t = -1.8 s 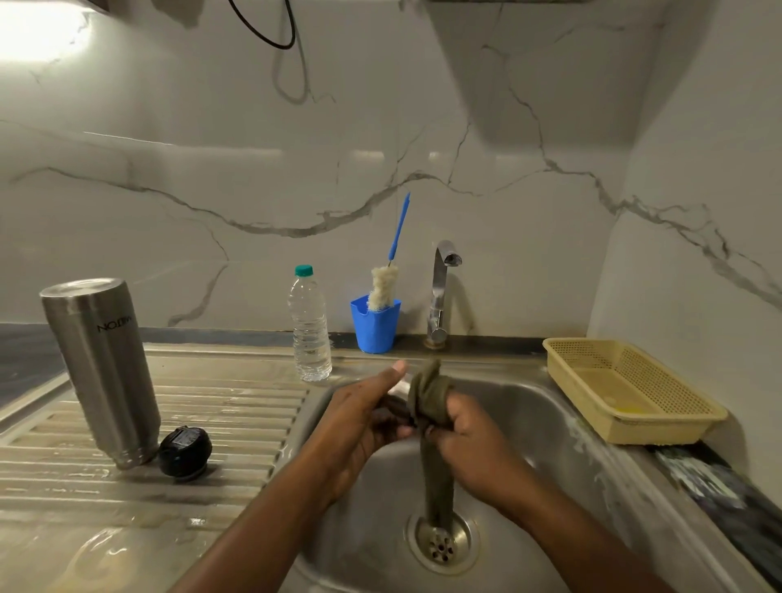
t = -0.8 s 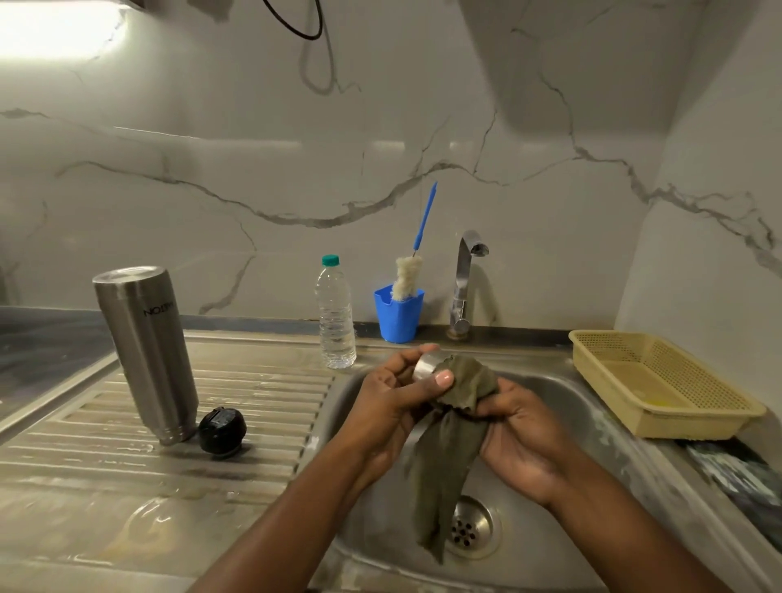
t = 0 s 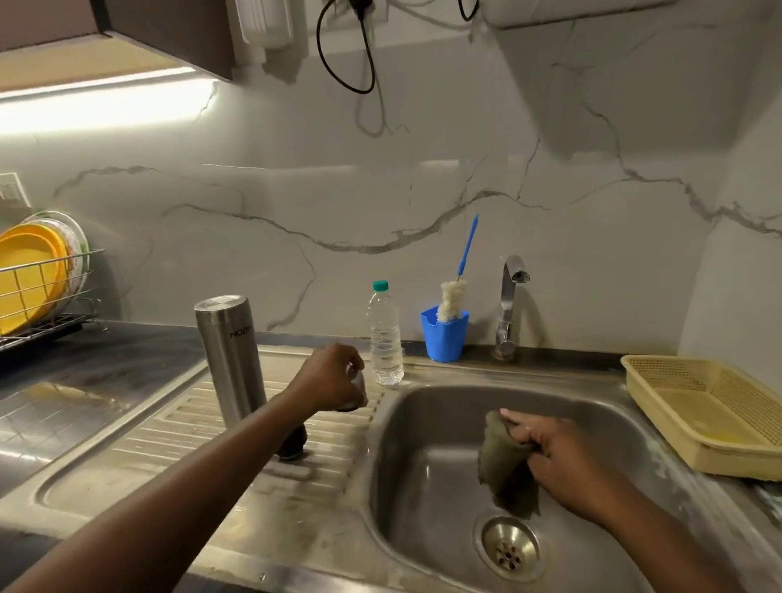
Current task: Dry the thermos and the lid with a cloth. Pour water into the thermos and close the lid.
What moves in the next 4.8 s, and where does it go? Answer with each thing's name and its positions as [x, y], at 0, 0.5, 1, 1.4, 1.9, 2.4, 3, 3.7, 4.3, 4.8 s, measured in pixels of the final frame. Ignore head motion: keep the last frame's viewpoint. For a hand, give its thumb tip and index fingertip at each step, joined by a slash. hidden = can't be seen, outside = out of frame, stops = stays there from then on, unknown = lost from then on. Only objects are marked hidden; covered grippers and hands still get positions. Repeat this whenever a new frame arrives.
olive green cloth: [505, 462] [502, 435] [518, 411] [589, 374] [691, 342] [690, 391] [711, 402] stops
steel thermos cup lid: [353, 390] [326, 418] [325, 409] stops
clear plastic water bottle: [385, 335] [385, 335] [385, 335] [385, 335] [385, 335] [385, 335] [385, 335] [385, 336] [349, 384] [290, 458]
teal bottle cap: [380, 285] [380, 285] [380, 285] [380, 285] [380, 285] [380, 285] [380, 285] [378, 286] [338, 299] [272, 370]
left hand: [367, 398]/[362, 367] [356, 411]/[343, 378] [442, 398]/[432, 371] [512, 392]/[500, 365] [537, 392]/[527, 369] [517, 396]/[507, 376] [425, 386]/[417, 372] [346, 368]/[338, 352] [328, 382]/[305, 335] [305, 422]/[290, 388]
right hand: [528, 455]/[491, 448] [521, 432]/[497, 425] [531, 419]/[521, 352] [611, 371]/[608, 351] [723, 347]/[705, 325] [696, 397]/[718, 382] [488, 319]/[495, 328] [378, 297]/[382, 292] [321, 310]/[339, 305] [260, 383]/[274, 370]

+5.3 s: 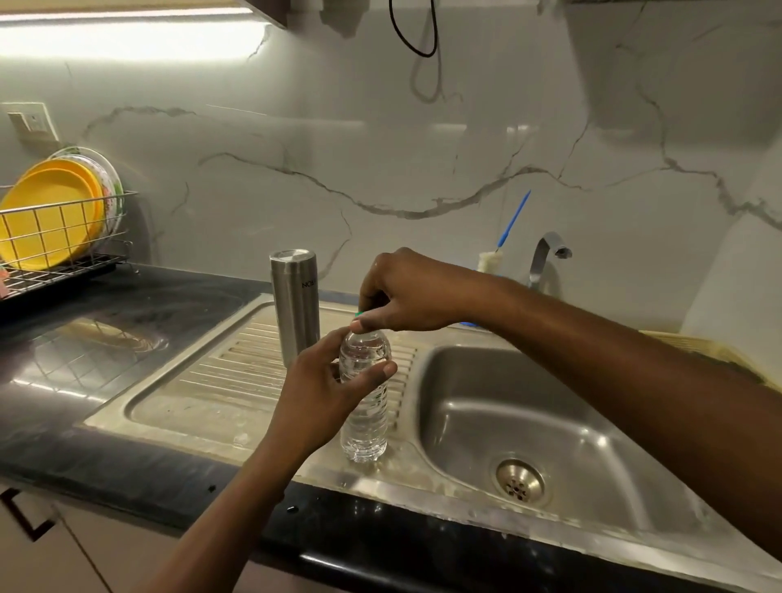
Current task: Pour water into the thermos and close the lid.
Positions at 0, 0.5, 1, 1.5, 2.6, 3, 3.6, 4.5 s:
steel thermos body: [297, 311] [297, 311] [297, 311] [297, 311] [297, 311] [282, 297] [398, 300] [482, 343]
clear plastic water bottle: [364, 391] [365, 390] [364, 390] [364, 390] [420, 340] [449, 350] [555, 304] [626, 249]
teal bottle cap: [363, 315] [367, 314] [409, 417] [401, 458] stops
left hand: [391, 365]/[374, 332] [390, 365]/[373, 333] [388, 366]/[374, 335] [390, 363]/[367, 328] [279, 334]/[334, 319] [265, 308]/[303, 295] [427, 324]/[406, 261] [502, 368]/[475, 301]
right hand: [356, 319]/[364, 318] [374, 315]/[348, 315] [410, 431]/[409, 409] [397, 471]/[406, 449] [394, 333]/[413, 304] [426, 341]/[443, 313] [516, 295]/[542, 249] [624, 265]/[576, 210]

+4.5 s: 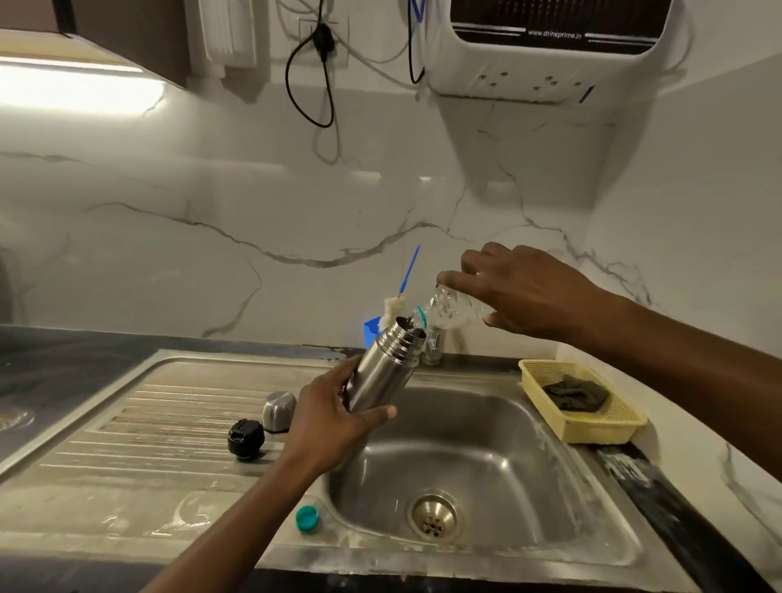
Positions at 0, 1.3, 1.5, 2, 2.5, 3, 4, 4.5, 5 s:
steel thermos body: [373, 389] [388, 393] [391, 394] [393, 399] [395, 399] [396, 400] [397, 399] stops
clear plastic water bottle: [483, 298] [500, 273] [501, 270] [502, 268] [500, 267] [499, 265] [496, 257] [496, 251] [485, 245]
left hand: [394, 410]/[369, 349] [410, 406]/[384, 351] [410, 407]/[387, 354] [413, 412]/[390, 361] [414, 412]/[391, 361] [415, 414]/[393, 363] [416, 413]/[397, 366] [419, 412]/[399, 364] [421, 415]/[404, 374]
right hand: [485, 311]/[443, 268] [491, 281]/[448, 258] [495, 280]/[452, 255] [497, 281]/[456, 257] [498, 279]/[456, 257] [498, 278]/[456, 258] [495, 274]/[451, 253] [492, 270]/[450, 251] [479, 265]/[438, 254]

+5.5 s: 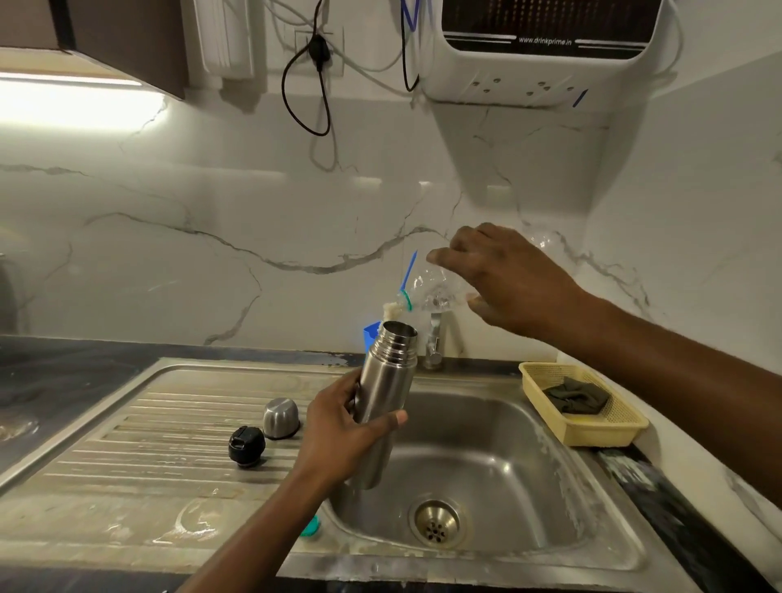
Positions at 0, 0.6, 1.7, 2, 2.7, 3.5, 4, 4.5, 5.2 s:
steel thermos body: [381, 403] [239, 412] [198, 433] stops
clear plastic water bottle: [479, 273] [376, 400] [302, 423] [279, 427] [242, 429] [291, 424] [323, 425] [323, 417] [317, 400]
teal bottle cap: [312, 527] [312, 527] [312, 527] [312, 527] [305, 523] [366, 369] [383, 387] [385, 380] [353, 359]
left hand: [404, 416]/[382, 370] [269, 421]/[237, 377] [251, 418]/[198, 395] [346, 407]/[319, 368] [309, 404]/[279, 370] [362, 426]/[337, 370] [385, 431]/[364, 373] [385, 433]/[367, 376] [386, 428]/[363, 370]
right hand: [470, 294]/[433, 251] [366, 395]/[378, 335] [321, 423]/[340, 363] [314, 431]/[321, 370] [295, 534]/[306, 508] [361, 388]/[357, 360] [365, 388]/[407, 389] [379, 381]/[410, 389] [370, 369]/[408, 391]

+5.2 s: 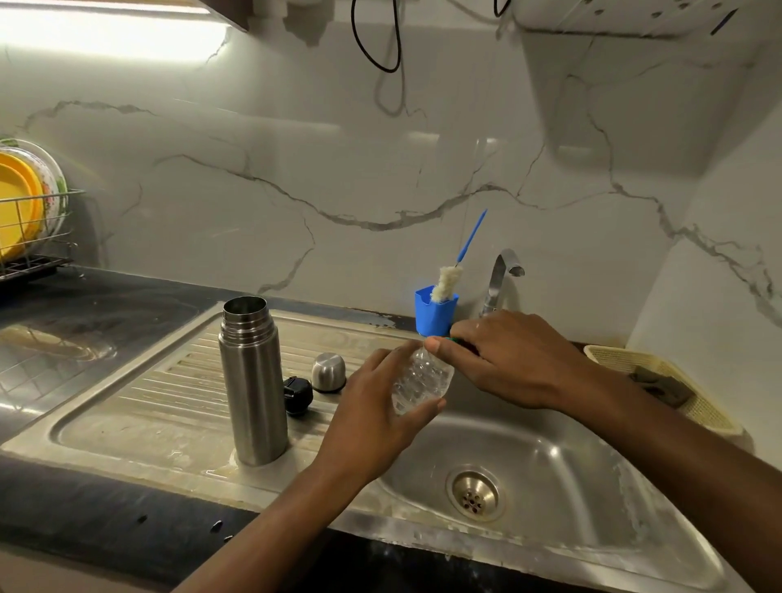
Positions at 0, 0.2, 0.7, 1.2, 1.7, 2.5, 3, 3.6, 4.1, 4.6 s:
steel thermos body: [253, 381] [253, 381] [253, 381] [253, 381] [253, 381] [253, 381] [264, 382] [280, 383] stops
black thermos stopper: [297, 395] [297, 395] [297, 395] [297, 395] [297, 395] [317, 351] [304, 277] [299, 314] [304, 323] [304, 319]
clear plastic water bottle: [419, 380] [387, 366] [386, 301] [373, 296] [360, 302] stops
teal bottle cap: [415, 323] [406, 316] [403, 261] [386, 261] [377, 259] stops
left hand: [443, 400]/[423, 336] [425, 367]/[391, 320] [389, 366]/[358, 329] [374, 388]/[365, 365] [363, 399]/[356, 377] [253, 376]/[208, 343] [296, 357]/[265, 316] [321, 360]/[286, 311] stops
right hand: [434, 337]/[472, 365] [441, 356]/[440, 359] [382, 340]/[399, 315] [372, 322]/[392, 306] [381, 334]/[389, 326] [312, 368]/[294, 334] [310, 289]/[283, 253] [303, 326]/[269, 302] [269, 301]/[316, 306] [276, 312]/[316, 311]

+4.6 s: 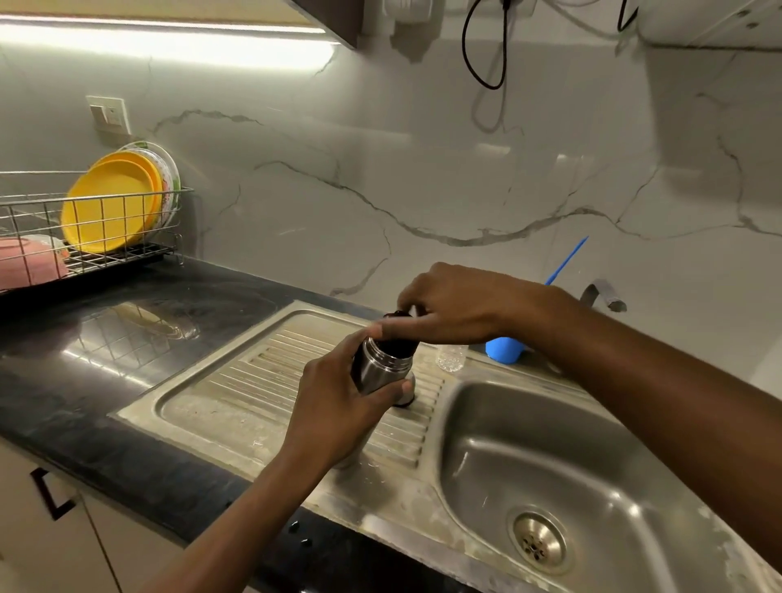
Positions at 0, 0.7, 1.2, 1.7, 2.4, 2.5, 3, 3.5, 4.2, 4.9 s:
steel thermos cup lid: [407, 390] [407, 390] [407, 390] [399, 378] [415, 329] [411, 339] [409, 349] [411, 351] stops
black thermos stopper: [396, 335] [391, 334] [386, 330] [373, 326] [401, 353] hidden hidden hidden hidden hidden
left hand: [414, 385]/[387, 330] [411, 386]/[388, 330] [408, 383]/[379, 327] [394, 384]/[369, 332] [418, 394]/[394, 337] [421, 397]/[399, 340] [422, 392]/[396, 331] [424, 398]/[401, 336] [427, 399]/[405, 338] [424, 399]/[413, 349]
right hand: [376, 327]/[409, 328] [374, 346]/[384, 331] [395, 258]/[399, 300] [387, 390]/[389, 368] [434, 346]/[395, 311] [431, 357]/[389, 324] [376, 325]/[436, 341] [387, 328]/[433, 349] [397, 344]/[422, 339] [396, 363]/[405, 335]

